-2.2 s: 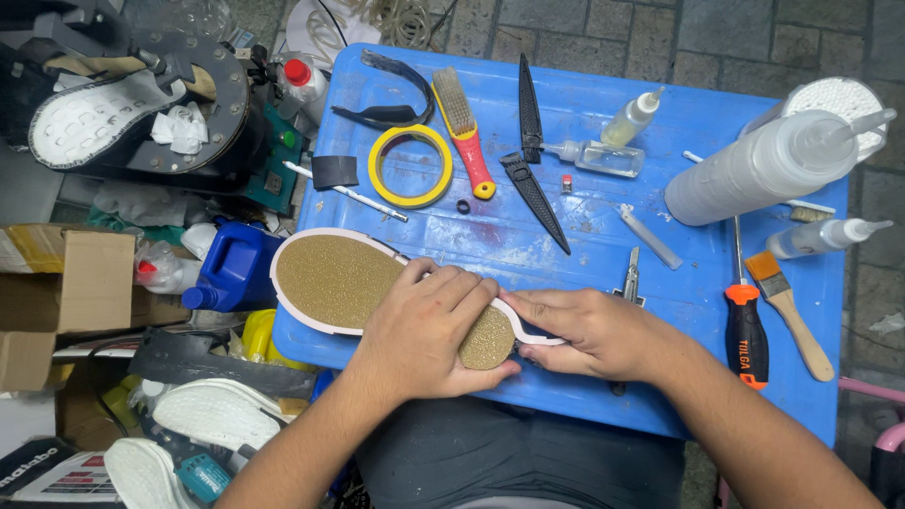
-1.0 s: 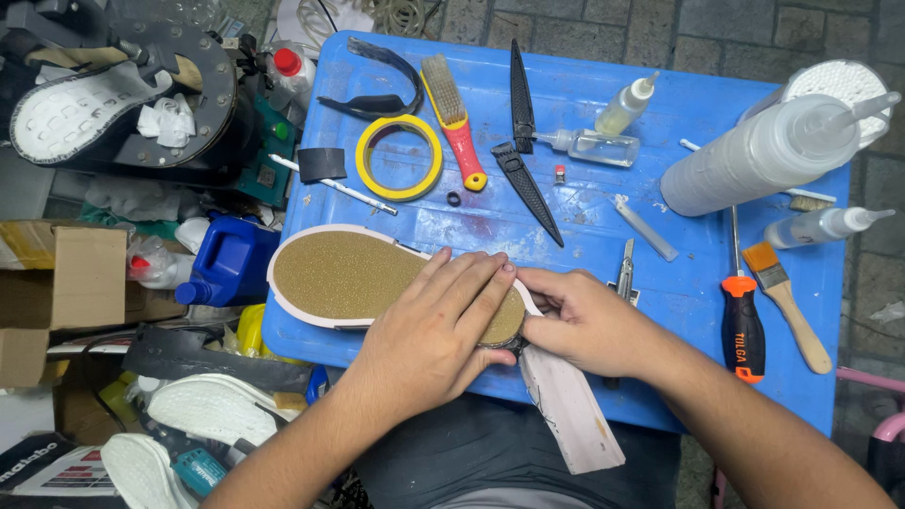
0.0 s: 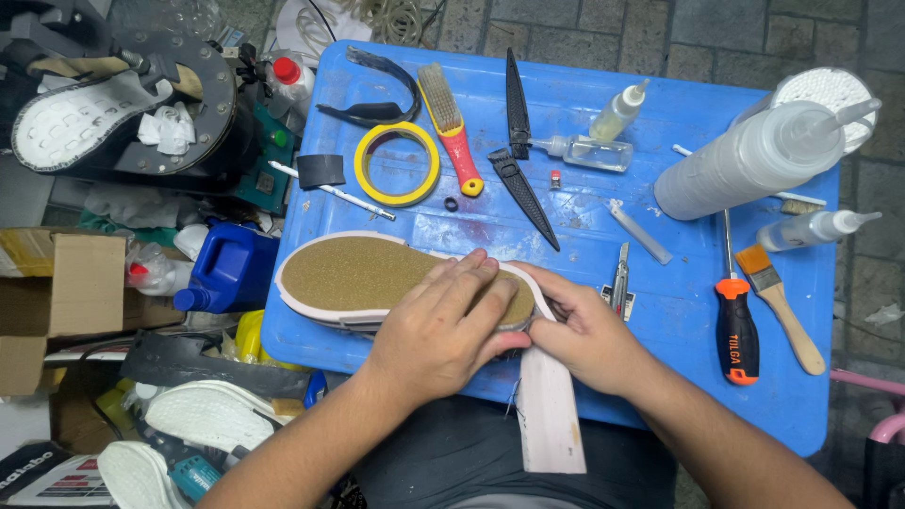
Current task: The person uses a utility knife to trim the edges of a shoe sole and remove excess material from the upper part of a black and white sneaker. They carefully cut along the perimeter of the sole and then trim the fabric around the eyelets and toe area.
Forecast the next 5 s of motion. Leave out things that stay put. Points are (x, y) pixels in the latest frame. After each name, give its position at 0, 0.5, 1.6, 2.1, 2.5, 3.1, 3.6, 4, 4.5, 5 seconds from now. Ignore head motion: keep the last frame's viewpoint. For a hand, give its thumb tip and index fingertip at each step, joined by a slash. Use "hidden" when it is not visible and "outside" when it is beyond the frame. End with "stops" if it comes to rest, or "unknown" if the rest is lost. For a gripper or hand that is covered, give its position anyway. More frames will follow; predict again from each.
left hand: (526, 348)/(506, 277) (521, 360)/(495, 282) (511, 331)/(486, 263) (505, 330)/(485, 263) (504, 331)/(484, 263) (502, 329)/(478, 265) (506, 335)/(452, 299) (508, 341)/(450, 309) (520, 343)/(441, 287) (529, 390)/(460, 323)
right hand: (528, 327)/(499, 268) (527, 354)/(489, 302) (530, 306)/(513, 270) (529, 281)/(502, 267) (518, 290)/(498, 268) (511, 269)/(493, 277) (498, 282)/(478, 271) (501, 260)/(481, 280) (501, 306)/(479, 280) (487, 288)/(481, 314)

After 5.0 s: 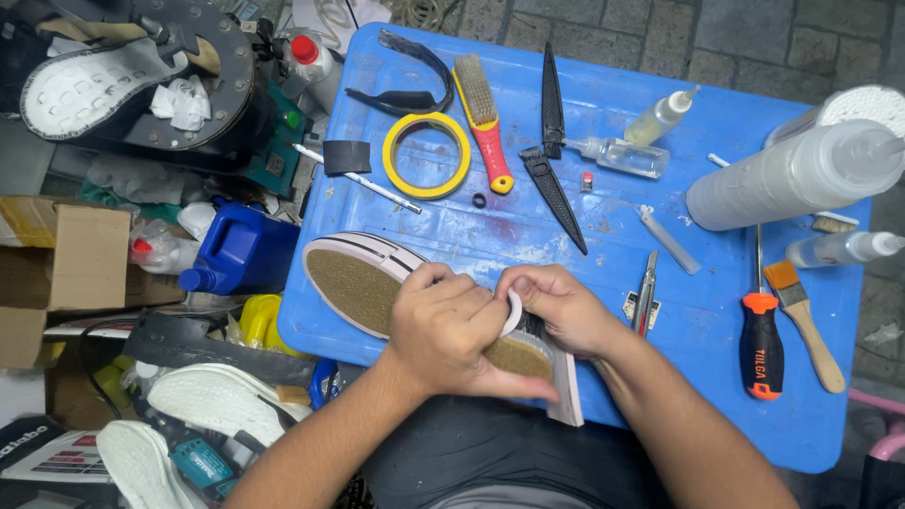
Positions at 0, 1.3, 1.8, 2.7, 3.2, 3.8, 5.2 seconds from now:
left hand: (558, 386)/(489, 316) (516, 363)/(440, 299) (518, 341)/(449, 289) (520, 325)/(454, 281) (521, 335)/(452, 278) (517, 343)/(535, 276) (512, 296)/(504, 218)
right hand: (508, 282)/(498, 307) (524, 332)/(503, 301) (497, 297)/(487, 283) (484, 283)/(479, 277) (477, 254)/(475, 279) (505, 236)/(499, 244) (487, 275)/(500, 200)

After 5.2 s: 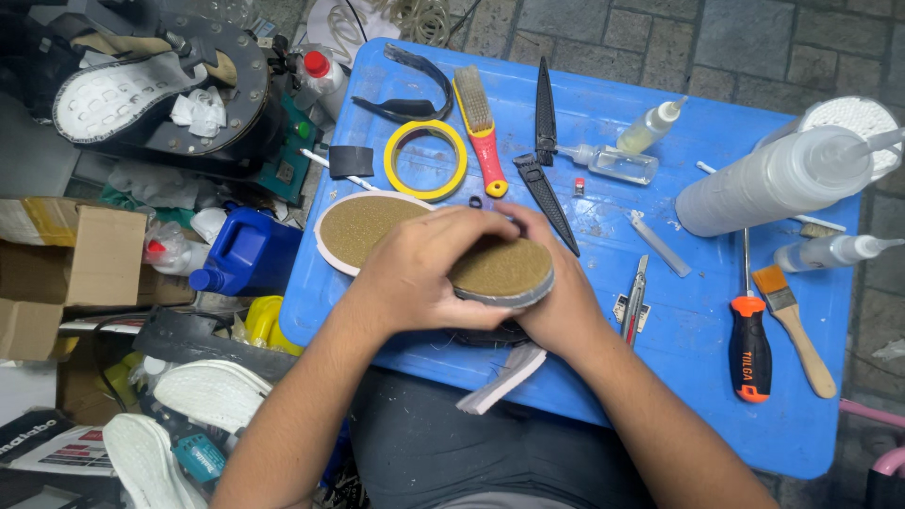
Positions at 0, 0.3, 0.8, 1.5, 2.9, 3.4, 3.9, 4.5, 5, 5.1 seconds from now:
left hand: (511, 303)/(505, 228) (541, 326)/(515, 250) (474, 290)/(378, 214) (478, 313)/(469, 247) (500, 274)/(526, 224) (497, 305)/(539, 273) (501, 316)/(525, 258) (512, 299)/(521, 255) (515, 293)/(525, 254) (514, 294)/(530, 253)
right hand: (489, 284)/(503, 212) (496, 289)/(521, 238) (514, 318)/(528, 294) (501, 388)/(519, 338) (485, 344)/(549, 205) (496, 332)/(563, 195) (485, 345)/(540, 205) (491, 329)/(537, 213) stops

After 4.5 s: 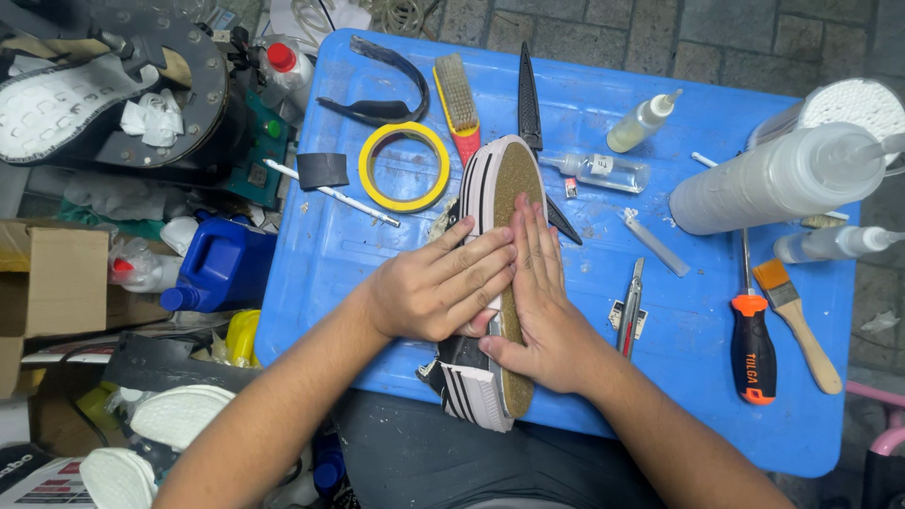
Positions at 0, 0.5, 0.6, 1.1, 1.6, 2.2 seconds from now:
left hand: (500, 309)/(508, 262) (503, 301)/(512, 259) (502, 302)/(517, 259) (510, 322)/(514, 245) (503, 340)/(448, 253) (451, 382)/(413, 265)
right hand: (480, 341)/(523, 214) (481, 335)/(527, 209) (480, 336)/(526, 209) (535, 372)/(554, 297) (516, 334)/(512, 236) (542, 311)/(504, 265)

